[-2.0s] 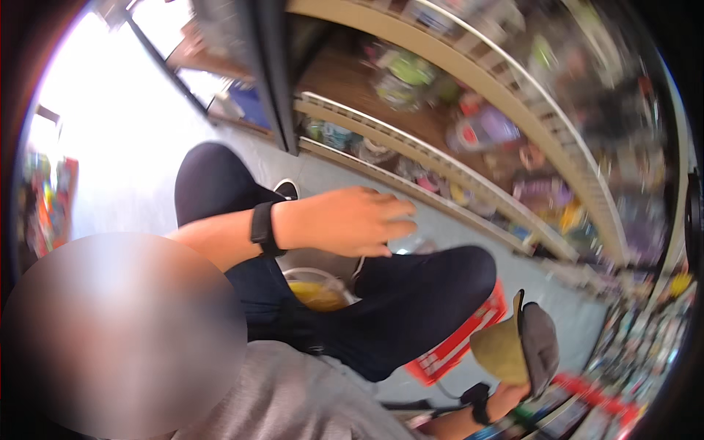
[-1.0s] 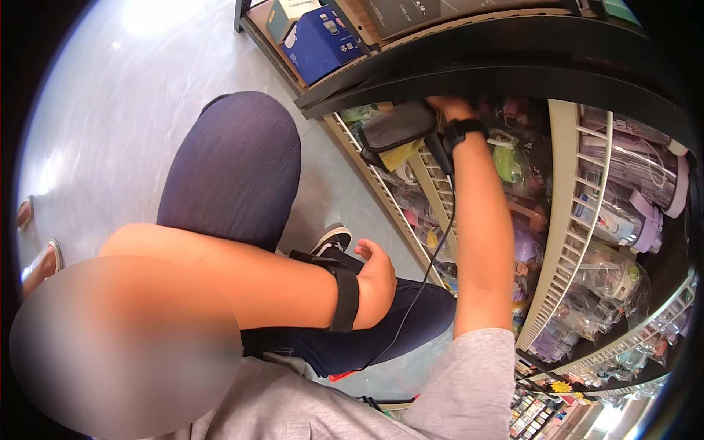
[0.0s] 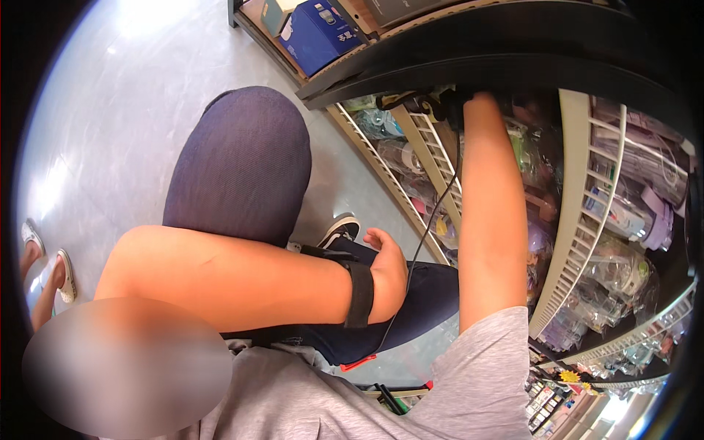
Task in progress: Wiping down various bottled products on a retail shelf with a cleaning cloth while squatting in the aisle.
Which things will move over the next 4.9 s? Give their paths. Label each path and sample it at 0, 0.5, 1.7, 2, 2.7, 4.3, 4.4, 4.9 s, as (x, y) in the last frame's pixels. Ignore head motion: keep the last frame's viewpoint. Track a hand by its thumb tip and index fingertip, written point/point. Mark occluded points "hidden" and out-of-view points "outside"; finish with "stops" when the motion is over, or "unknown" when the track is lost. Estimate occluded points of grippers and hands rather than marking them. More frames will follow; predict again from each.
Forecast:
green and gray cleaning cloth: hidden (412, 95) (426, 96) (441, 76) (455, 138) (496, 271) (498, 272) (475, 249)
green-lidded bottle in plastic wrap: (530, 159) (530, 159) (530, 159) (530, 159) (530, 159) (497, 188) (495, 191) (473, 211)
left hand: (355, 291)/(371, 264) (358, 287)/(366, 267) (359, 285)/(364, 268) (355, 276)/(363, 261) (388, 264)/(395, 253) (488, 197)/(514, 183) (487, 200)/(512, 181) (450, 228)/(481, 216)

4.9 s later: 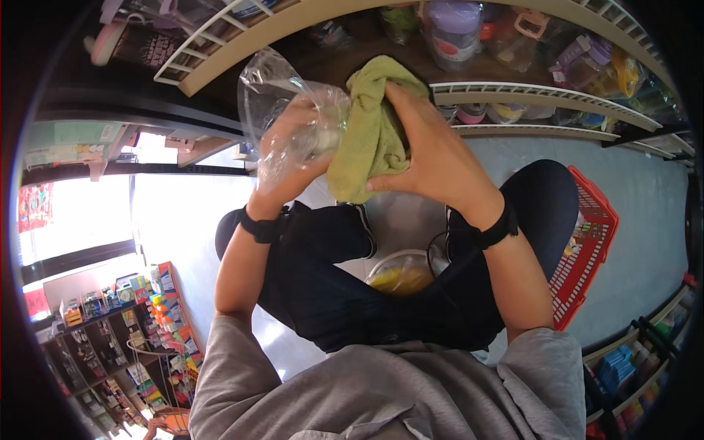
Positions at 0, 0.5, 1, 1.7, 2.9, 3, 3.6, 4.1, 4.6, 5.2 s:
green and gray cleaning cloth: (372, 130) (397, 157) (304, 141) (433, 168) (523, 277) (523, 281) (530, 289) (552, 241) (317, 151) (311, 146)
green-lidded bottle in plastic wrap: (317, 128) (324, 170) (221, 112) (293, 92) (559, 269) (552, 260) (545, 254) stops
pink-lidded bottle in plastic wrap: (328, 33) (328, 33) (328, 33) (328, 33) (328, 33) (328, 33) (328, 33) (328, 33) (328, 33) (299, 38)
left hand: (340, 150)/(329, 117) (333, 215)/(314, 171) (280, 135)/(264, 105) (245, 98)/(259, 83) (483, 288)/(502, 252) outside/(401, 381) (269, 406)/(295, 354) (497, 231)/(521, 142) (350, 133)/(347, 107) (326, 107)/(329, 99)
right hand: (376, 175)/(389, 84) (394, 133)/(369, 114) (331, 199)/(311, 166) (446, 187)/(471, 105) (540, 261)/(547, 256) (540, 258)/(546, 250) (542, 279)/(551, 275) (613, 230)/(610, 206) (324, 43)/(314, 15) (309, 34)/(291, 15)

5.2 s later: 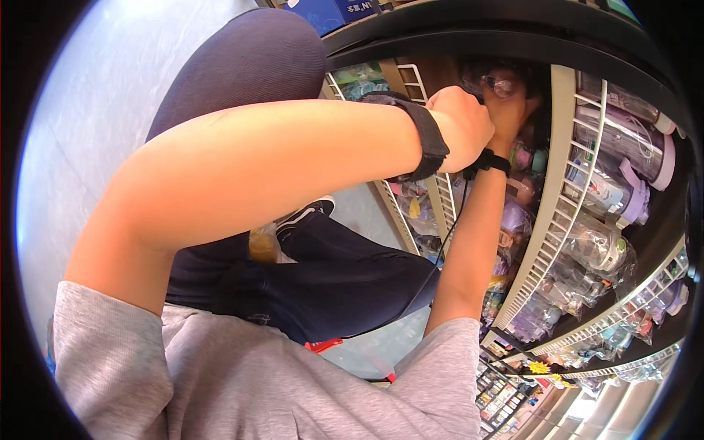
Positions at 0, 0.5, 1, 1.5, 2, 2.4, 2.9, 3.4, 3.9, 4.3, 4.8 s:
green and gray cleaning cloth: (385, 101) (426, 161) (448, 169) (457, 189) (463, 112) (438, 76) (426, 83) (456, 123) (467, 146) (458, 197) (472, 180)
pink-lidded bottle in plastic wrap: (493, 81) (509, 118) (489, 109) (489, 109) hidden hidden hidden hidden hidden (473, 161) (472, 158)
left hand: (452, 139)/(456, 136) (492, 158)/(481, 129) (488, 169)/(499, 150) (432, 132)/(431, 117) (507, 55)/(499, 47) (491, 30)/(490, 21) (472, 50)/(468, 45) (489, 96)/(472, 72) (491, 117)/(478, 115) (517, 159)/(505, 141) (510, 157)/(506, 142)
right hand: (489, 82)/(513, 76) (489, 126)/(518, 109) (483, 174)/(497, 153) (496, 212)/(489, 192) (517, 136)/(518, 124) (507, 105)/(507, 106) (472, 80)/(510, 98) (514, 149)/(514, 135) (496, 156)/(495, 149) (484, 184)/(483, 157) (487, 169)/(500, 152)

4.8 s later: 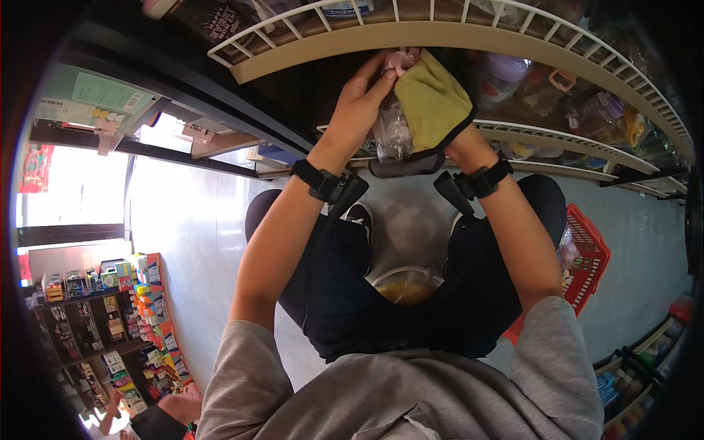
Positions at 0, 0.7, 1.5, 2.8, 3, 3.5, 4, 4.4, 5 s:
green and gray cleaning cloth: (431, 108) (422, 112) (427, 168) (532, 310) (526, 310) (538, 325) (602, 295) (459, 124) (399, 88)
pink-lidded bottle in plastic wrap: (396, 108) (384, 96) (394, 105) hidden hidden hidden hidden hidden hidden
brown and clear bottle: hidden hidden hidden hidden hidden hidden (406, 46) (406, 46) (421, 53)
left hand: (391, 67)/(396, 54) (373, 65)/(369, 57) (401, 96)/(382, 70) (518, 207)/(550, 177) (518, 215)/(545, 183) (513, 210)/(536, 180) (505, 239)/(529, 196) (441, 98)/(445, 101) (370, 85)/(367, 89)
right hand: (415, 91)/(408, 63) (390, 122)/(387, 91) (403, 155)/(397, 130) (538, 311)/(550, 312) (525, 303)/(527, 309) (563, 323)/(554, 326) (635, 339)/(634, 299) (486, 165)/(480, 142) (399, 29)/outside

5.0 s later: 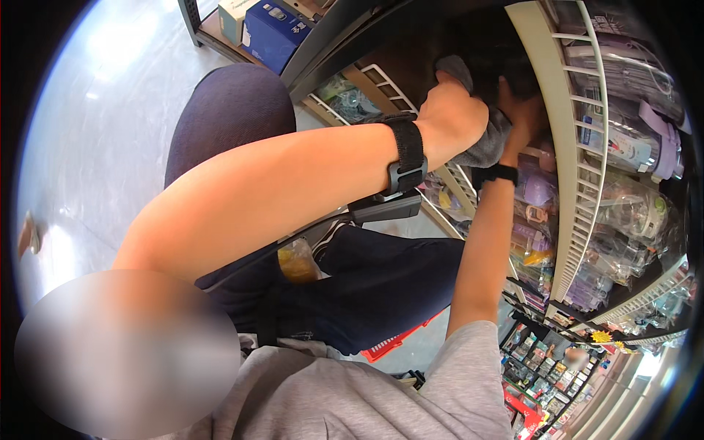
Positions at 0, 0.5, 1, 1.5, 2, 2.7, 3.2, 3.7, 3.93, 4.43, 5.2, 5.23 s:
green and gray cleaning cloth: (482, 130) (512, 129) (457, 208) (433, 224) (461, 211) (474, 196) (479, 207) (466, 254) (474, 271) (452, 311) (402, 376) (395, 371)
brown and clear bottle: (507, 121) (521, 154) (503, 251) (466, 252) (505, 209) (490, 222) (491, 220) (461, 210) (454, 203) (470, 193) (428, 353) (419, 351)
left hand: (473, 105)/(447, 88) (513, 143)/(510, 117) (508, 223)/(475, 199) (475, 270)/(473, 234) (514, 226)/(499, 191) (481, 232)/(485, 195) (449, 253)/(489, 205) (492, 250)/(517, 195) (510, 226)/(508, 189) (573, 166)/(536, 186) (470, 354)/(501, 320) (472, 367)/(502, 324)
right hand: (503, 81)/(536, 86) (499, 145)/(544, 143) (515, 294)/(559, 256) (500, 316)/(543, 240) (475, 229)/(497, 199) (502, 241)/(500, 218) (483, 229)/(501, 222) (445, 238)/(481, 224) (475, 280)/(506, 264) (468, 302)/(494, 282) (427, 365)/(435, 367) (419, 360)/(429, 365)

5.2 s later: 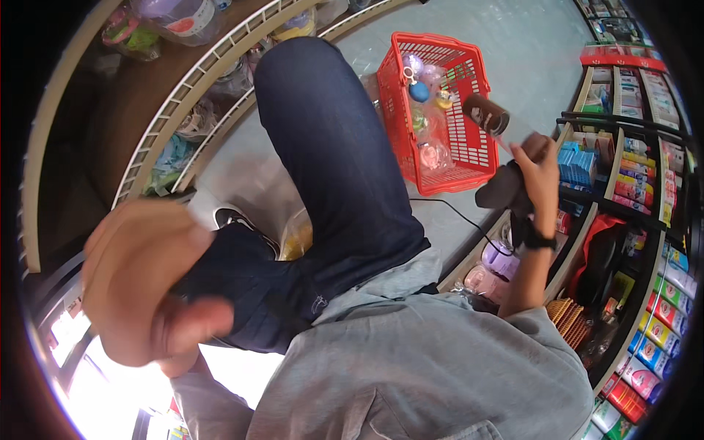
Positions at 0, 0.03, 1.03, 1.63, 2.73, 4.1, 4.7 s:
green and gray cleaning cloth: (506, 189) (501, 186) hidden (142, 106) (120, 170) (90, 228) (113, 196)
dark-lidded bottle in plastic wrap: hidden hidden hidden (78, 148) (62, 142) (145, 93) (130, 236)
left hand: (249, 297)/(206, 193) (245, 332)/(191, 221) (134, 346)/(129, 336) (111, 112)/(135, 112) (62, 157)/(78, 156) (127, 170)/(82, 176) (108, 197)/(118, 152)
right hand: (512, 149)/(530, 134) (506, 147)/(527, 135) (487, 134)/(494, 130) (116, 70)/(124, 53) (86, 119)/(94, 114) (208, 125)/(192, 98) (183, 210)/(153, 167)

